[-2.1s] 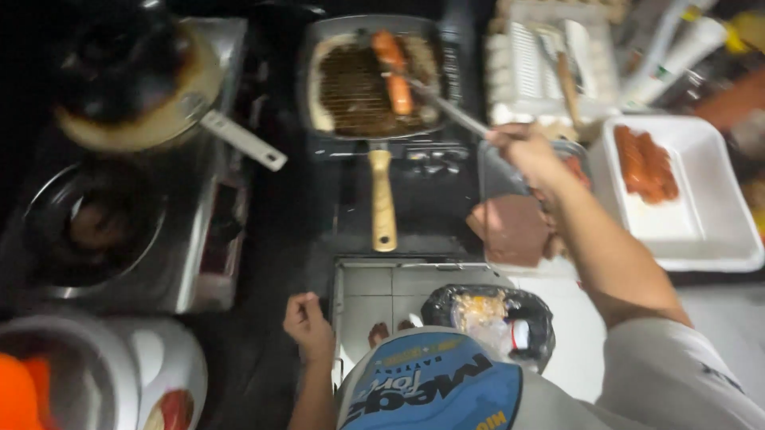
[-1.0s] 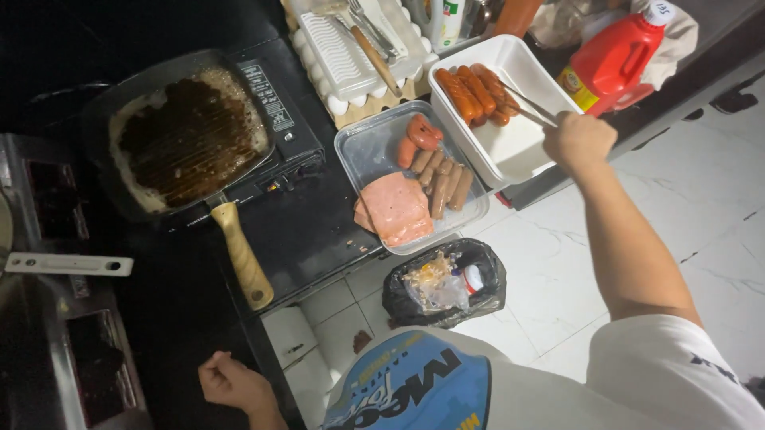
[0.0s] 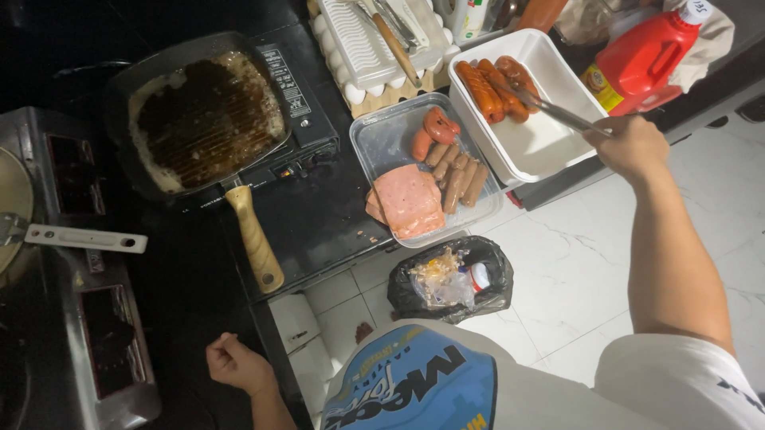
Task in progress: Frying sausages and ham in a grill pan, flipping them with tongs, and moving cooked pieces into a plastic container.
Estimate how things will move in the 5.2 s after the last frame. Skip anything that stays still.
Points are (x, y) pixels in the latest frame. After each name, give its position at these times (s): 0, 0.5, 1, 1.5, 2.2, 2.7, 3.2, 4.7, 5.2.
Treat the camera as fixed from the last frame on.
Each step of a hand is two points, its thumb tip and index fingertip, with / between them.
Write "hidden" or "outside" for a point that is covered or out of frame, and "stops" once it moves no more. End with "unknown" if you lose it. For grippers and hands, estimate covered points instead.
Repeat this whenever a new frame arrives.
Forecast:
metal tongs: (562, 115) (560, 106) (562, 91) (471, 228) (463, 234) (456, 229) (457, 226) (216, 68) (203, 98)
pink ham slice: (408, 199) (408, 199) (408, 199) (408, 199) (408, 199) (408, 199) (403, 198) (173, 89) (168, 108)
left hand: (225, 337)/(232, 338) (223, 336)/(234, 340) (225, 336)/(237, 340) (227, 327)/(237, 330) (231, 324)/(242, 328) (232, 323)/(243, 326) (233, 325)/(244, 328) outside outside
right hand: (591, 132)/(588, 131) (595, 129)/(591, 127) (605, 118)/(604, 120) (529, 240)/(526, 226) (521, 239)/(517, 230) (516, 237)/(517, 233) (523, 232)/(524, 233) (257, 78)/(271, 57) (232, 100)/(254, 83)

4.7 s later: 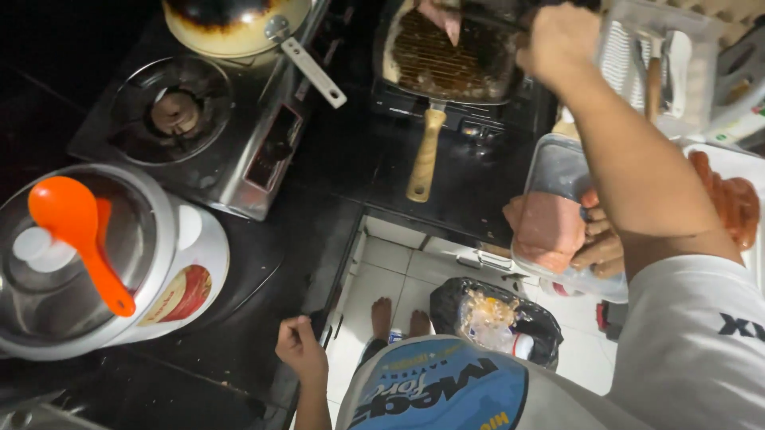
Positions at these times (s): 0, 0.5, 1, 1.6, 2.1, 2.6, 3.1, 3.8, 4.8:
metal tongs: (496, 21) (471, 37) (586, 268) (584, 290) (576, 283) (573, 281) (641, 265) (639, 39) (500, 52)
pink ham slice: (440, 17) (429, 28) hidden hidden hidden hidden hidden (427, 35) (427, 35)
pink ham slice: (550, 225) (550, 225) (550, 225) (550, 225) (550, 225) (549, 228) (555, 214) (543, 28) (482, 45)
left hand: (301, 317)/(309, 328) (311, 335)/(316, 352) (302, 317)/(318, 321) (307, 308)/(322, 315) (316, 296)/(330, 304) (316, 298)/(331, 307) (308, 295)/(323, 302) (296, 298)/(310, 306) (304, 298)/(315, 307)
right hand: (519, 50)/(544, 42) (491, 53)/(516, 52) (642, 325)/(641, 310) (636, 325)/(638, 329) (649, 333)/(633, 321) (640, 332)/(629, 318) (683, 312)/(694, 332) (661, 70)/(687, 71) (528, 84)/(542, 84)

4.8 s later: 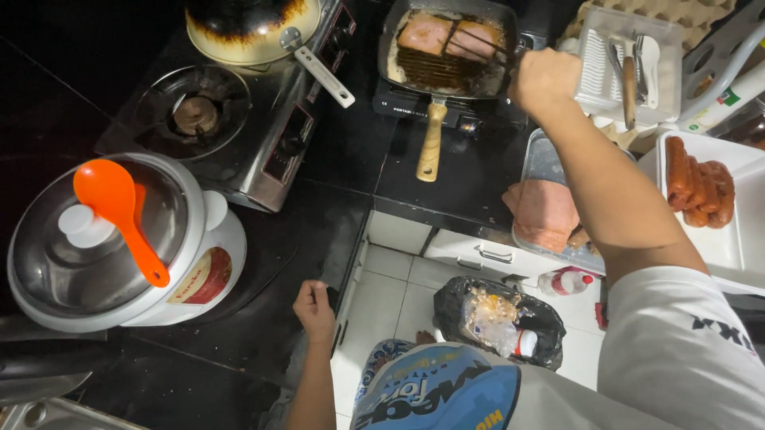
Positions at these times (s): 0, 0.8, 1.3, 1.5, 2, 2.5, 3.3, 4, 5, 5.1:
metal tongs: (490, 50) (496, 35) (595, 256) (578, 265) (583, 255) (651, 217) (459, 83) (529, 96) (592, 262) (591, 260)
pink ham slice: (546, 211) (546, 211) (546, 211) (546, 211) (548, 210) (574, 160) (433, 69) (424, 71) stops
right hand: (516, 76)/(529, 77) (522, 55)/(524, 54) (621, 295)/(636, 288) (613, 327)/(631, 327) (637, 289)/(634, 289) (679, 248)/(686, 243) (488, 93)/(498, 98) (557, 125)/(575, 125) (668, 303)/(653, 301) (657, 298)/(648, 294)

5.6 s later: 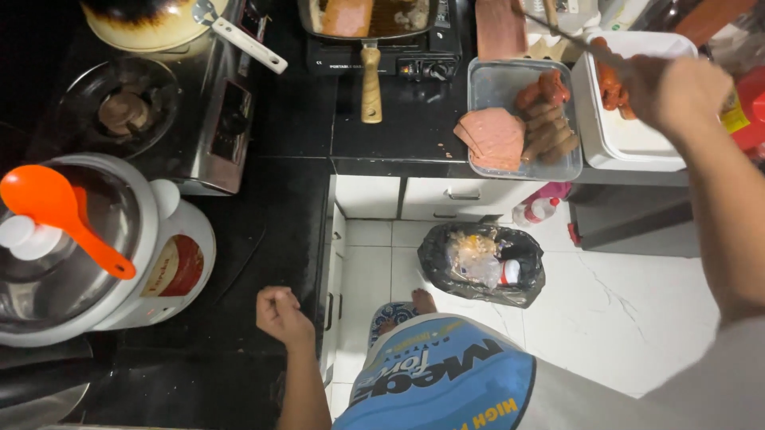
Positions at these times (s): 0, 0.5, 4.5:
metal tongs: (571, 38) outside hidden
pink ham slice: (500, 29) (422, 1) (397, 26)
left hand: (278, 291)/(289, 297) (274, 339)/(288, 337) (422, 323)/(420, 323)
right hand: (621, 64)/(642, 89) (506, 8)/(511, 10) (467, 268)/(466, 275)

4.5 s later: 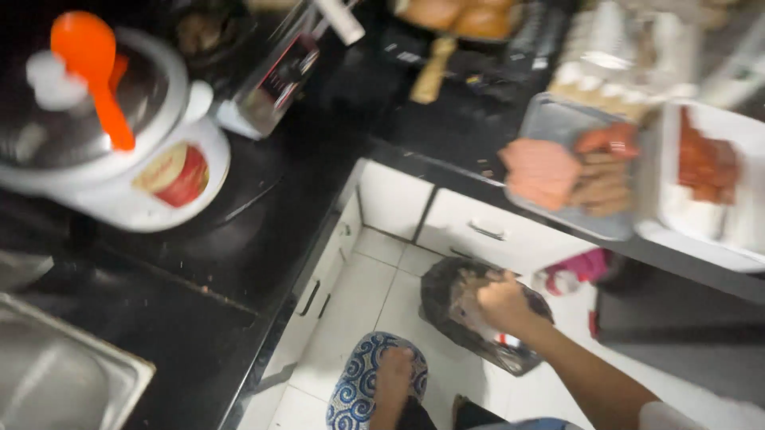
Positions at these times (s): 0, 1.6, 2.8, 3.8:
left hand: (409, 354)/(406, 354) outside/(745, 211) (346, 360)/(343, 359) (369, 372)/(363, 379)
right hand: (482, 303)/(478, 312) (689, 260)/(672, 202) (764, 225)/(764, 204) outside

